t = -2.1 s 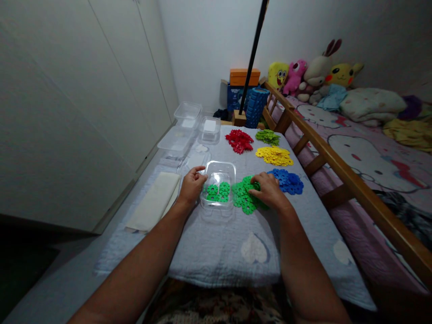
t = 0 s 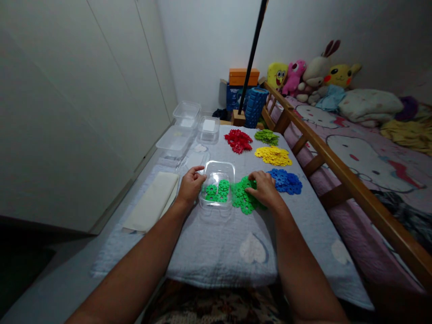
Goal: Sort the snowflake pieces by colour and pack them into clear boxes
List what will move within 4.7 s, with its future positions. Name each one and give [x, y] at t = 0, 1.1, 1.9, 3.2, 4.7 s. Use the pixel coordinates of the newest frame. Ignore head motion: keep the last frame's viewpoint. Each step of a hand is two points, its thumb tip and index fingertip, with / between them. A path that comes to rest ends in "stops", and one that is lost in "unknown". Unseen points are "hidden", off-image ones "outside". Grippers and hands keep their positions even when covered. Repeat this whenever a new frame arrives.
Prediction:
green snowflake piece: [248, 184] [213, 185] hidden hidden hidden
right hand: [248, 188]/[248, 182] [217, 178]/[213, 180] [250, 189]/[248, 183] [230, 171]/[225, 169] [226, 175]/[224, 176]

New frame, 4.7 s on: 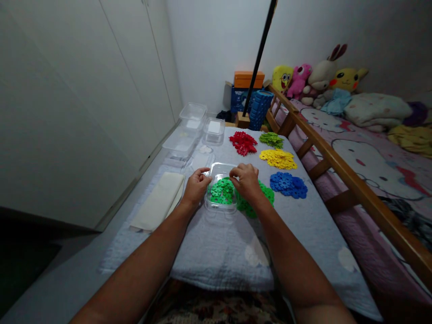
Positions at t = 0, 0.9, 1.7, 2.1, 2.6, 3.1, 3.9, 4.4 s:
green snowflake piece: hidden hidden hidden hidden hidden [249, 183] [241, 176] [225, 193]
right hand: [231, 177]/[230, 178] [253, 180]/[252, 176] [239, 176]/[238, 177] [232, 177]/[229, 178] [246, 173]/[243, 172] [250, 184]/[248, 181] [244, 174]/[246, 176] [228, 192]/[226, 193]

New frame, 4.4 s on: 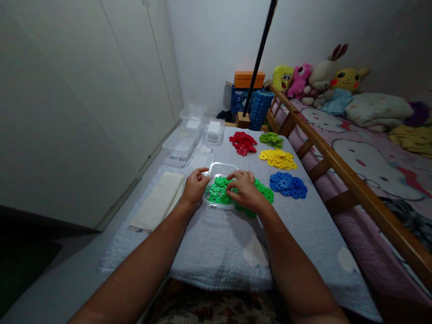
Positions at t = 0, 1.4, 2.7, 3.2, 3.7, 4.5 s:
green snowflake piece: hidden hidden [246, 185] [220, 191] hidden hidden
right hand: [228, 192]/[226, 193] [243, 192]/[240, 188] [248, 184]/[250, 186] [223, 193]/[219, 192] [239, 182]/[235, 180] [248, 197]/[246, 190]

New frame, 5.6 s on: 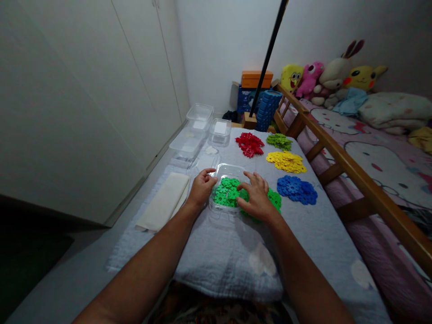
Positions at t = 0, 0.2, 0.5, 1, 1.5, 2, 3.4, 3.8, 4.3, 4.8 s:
green snowflake piece: hidden hidden hidden [252, 195] [252, 192] [233, 190] hidden hidden hidden hidden
green snowflake piece: hidden hidden hidden hidden hidden hidden [259, 179] [227, 186] hidden hidden
right hand: [238, 199]/[236, 192] [247, 191]/[246, 185] [255, 197]/[253, 192] [251, 199]/[249, 194] [256, 190]/[254, 192] [238, 188]/[235, 190] [262, 177]/[261, 180] [232, 183]/[229, 183] [244, 179]/[240, 178] [258, 200]/[255, 195]

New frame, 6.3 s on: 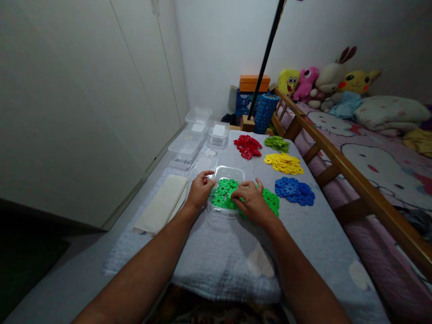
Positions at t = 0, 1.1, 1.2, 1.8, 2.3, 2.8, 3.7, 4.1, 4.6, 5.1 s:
green snowflake piece: hidden [249, 194] [251, 192] [222, 195] hidden hidden hidden hidden hidden hidden
green snowflake piece: hidden hidden [245, 212] [245, 212] [245, 212] [244, 208] [228, 188] hidden hidden hidden
right hand: [234, 198]/[231, 202] [251, 195]/[248, 195] [254, 191]/[252, 192] [227, 191]/[223, 194] [250, 192]/[248, 192] [244, 210]/[245, 204] [234, 188]/[230, 186] [236, 185]/[232, 184] [254, 191]/[253, 185] [255, 187]/[255, 187]

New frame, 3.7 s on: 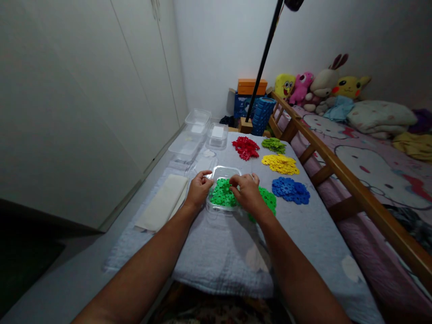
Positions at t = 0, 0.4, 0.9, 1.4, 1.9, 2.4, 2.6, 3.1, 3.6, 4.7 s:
green snowflake piece: hidden hidden [253, 188] [251, 189] [226, 186] hidden hidden hidden hidden hidden
green snowflake piece: hidden hidden [242, 202] [242, 202] [242, 202] [242, 202] [242, 202] [246, 200] [227, 182] hidden
right hand: [232, 187]/[228, 185] [234, 184]/[230, 183] [252, 190]/[251, 184] [253, 186]/[253, 187] [232, 185]/[228, 184] [247, 181]/[242, 178] [248, 195]/[245, 191] [249, 199]/[246, 197] [232, 181]/[229, 180] [247, 194]/[245, 190]

